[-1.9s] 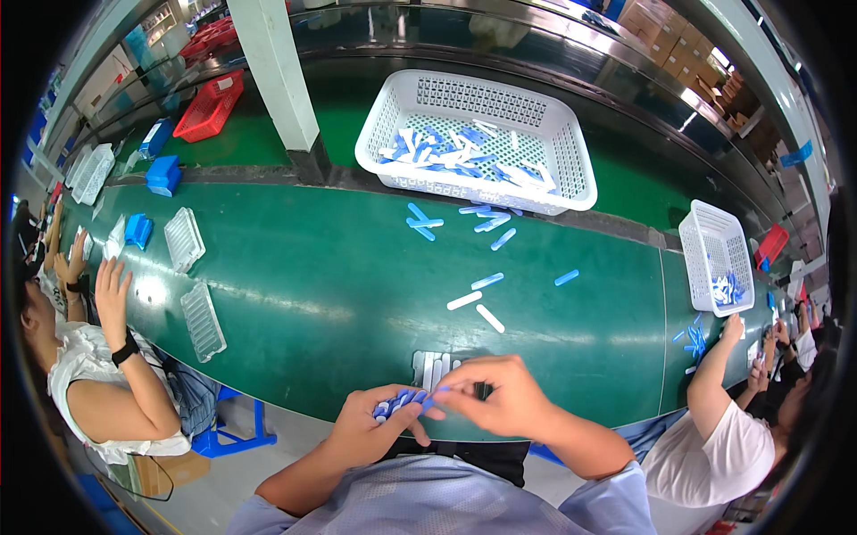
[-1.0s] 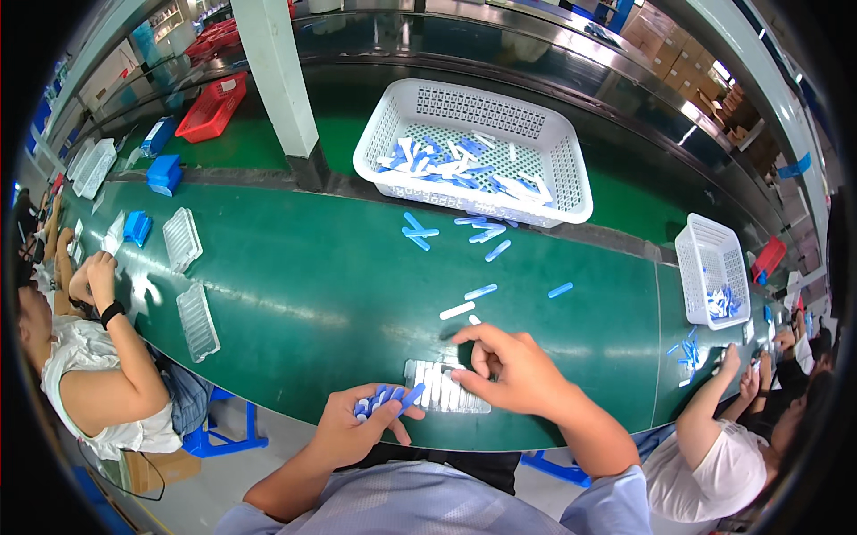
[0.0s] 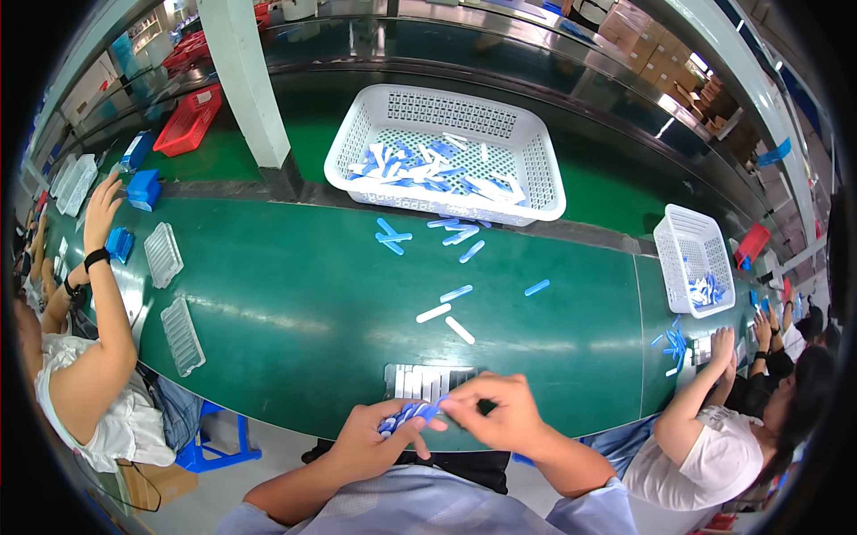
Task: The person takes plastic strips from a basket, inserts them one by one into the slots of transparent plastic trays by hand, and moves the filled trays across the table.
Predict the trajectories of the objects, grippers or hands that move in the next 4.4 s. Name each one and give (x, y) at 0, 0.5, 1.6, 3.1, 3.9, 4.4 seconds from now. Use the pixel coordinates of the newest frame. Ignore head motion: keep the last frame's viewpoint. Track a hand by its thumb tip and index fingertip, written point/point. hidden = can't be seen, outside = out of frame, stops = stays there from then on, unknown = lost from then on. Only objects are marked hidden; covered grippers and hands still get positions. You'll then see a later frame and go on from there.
bunch of blue and white plastic strips: (404, 417) (401, 430) (397, 420) (424, 432) (384, 424) (181, 352)
clear slotted plastic tray: (428, 385) (428, 385) (428, 385) (427, 389) (423, 388) (281, 321)
blue and white plastic strip: (437, 405) (461, 392) (476, 393) hidden hidden hidden
left hand: (419, 418)/(429, 411) (408, 440)/(420, 402) (399, 424)/(418, 398) (429, 435)/(439, 403) (398, 424)/(405, 392) (187, 341)/(167, 334)
right hand: (450, 406)/(451, 397) (464, 426)/(467, 402) (494, 383)/(494, 381) (457, 417)/(445, 377) (457, 415)/(447, 373) (312, 347)/(307, 296)

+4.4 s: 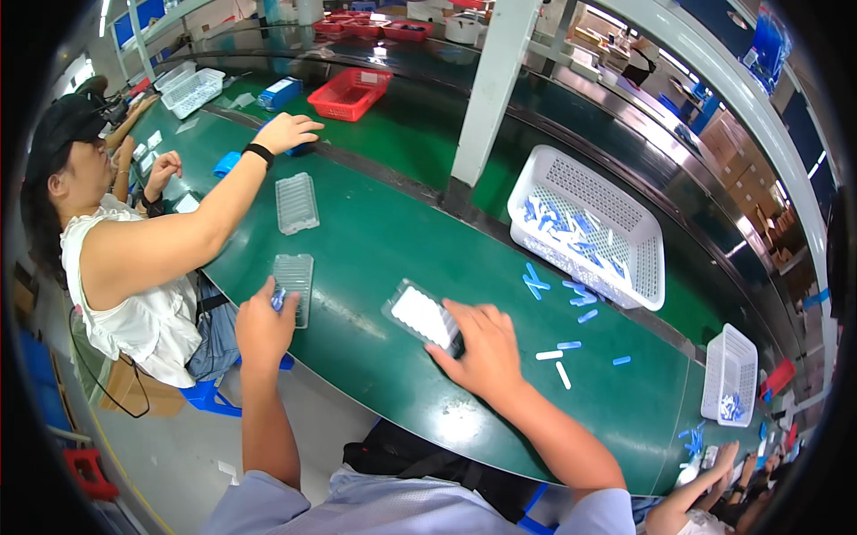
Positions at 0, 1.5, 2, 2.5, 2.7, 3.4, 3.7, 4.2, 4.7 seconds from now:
bunch of blue and white plastic strips: (279, 300) (424, 364) (500, 394) (483, 338) (471, 335) (478, 355) (479, 354) (474, 338) (464, 325)
clear slotted plastic tray: (423, 316) (401, 263) stops
clear slotted plastic tray: (292, 289) (565, 414) (573, 421) (591, 402) stops
clear slotted plastic tray: (296, 203) (421, 340) (493, 394) (513, 393) stops
blue and white plastic strip: hidden hidden hidden hidden hidden hidden hidden (508, 359) (528, 347)
left hand: (294, 292)/(269, 276) (401, 362)/(438, 318) (486, 425)/(494, 382) (511, 350)/(513, 357) (494, 341)/(501, 349) (492, 365)/(496, 375) (493, 366)/(489, 381) (494, 356)/(504, 361) (479, 337)/(492, 329)
right hand: (436, 348)/(453, 303) (535, 436)/(547, 416) (540, 439)/(581, 404) (556, 433)/(583, 396) (542, 411)/(562, 378) (514, 366)/(518, 364) (510, 370)/(511, 366) (512, 371)/(517, 356) (544, 355)/(533, 356)

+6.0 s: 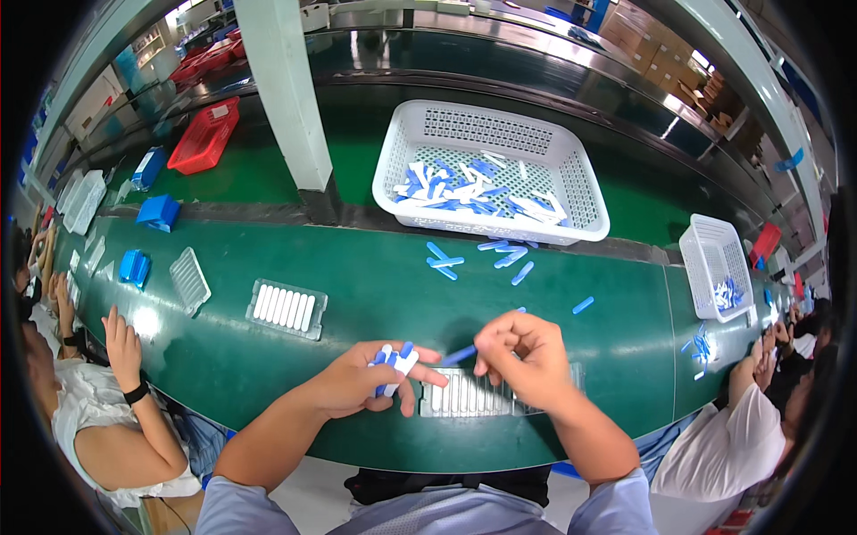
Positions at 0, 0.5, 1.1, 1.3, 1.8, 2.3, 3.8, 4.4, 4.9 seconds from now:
bunch of blue and white plastic strips: (394, 366) (400, 366) (404, 363) (401, 362) (402, 380) (407, 371) (404, 361) (408, 377) (415, 374)
blue and white plastic strip: (459, 356) (454, 377) (449, 398) stops
blue and white plastic strip: hidden hidden hidden hidden hidden hidden hidden (454, 374) (481, 395)
left hand: (409, 371)/(434, 359) (412, 386)/(441, 353) (414, 384)/(440, 355) (417, 384)/(435, 343) (424, 396)/(440, 356) (427, 380)/(441, 381) (421, 369)/(436, 362) (434, 387)/(451, 379) (431, 382)/(444, 378)
right hand: (479, 342)/(481, 352) (453, 365)/(454, 344) (475, 398)/(478, 391) (469, 384)/(457, 359) (433, 388)/(433, 375) (458, 371)/(450, 334) (493, 396)/(488, 391) (471, 368)/(470, 366) (485, 389)/(479, 359)

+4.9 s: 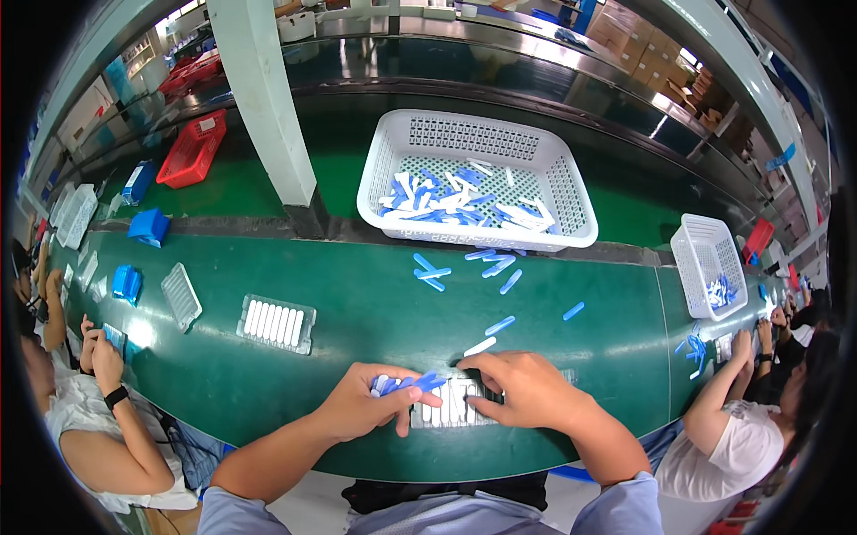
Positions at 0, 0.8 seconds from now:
right hand: (475, 398)/(468, 368) (485, 396)/(487, 382)

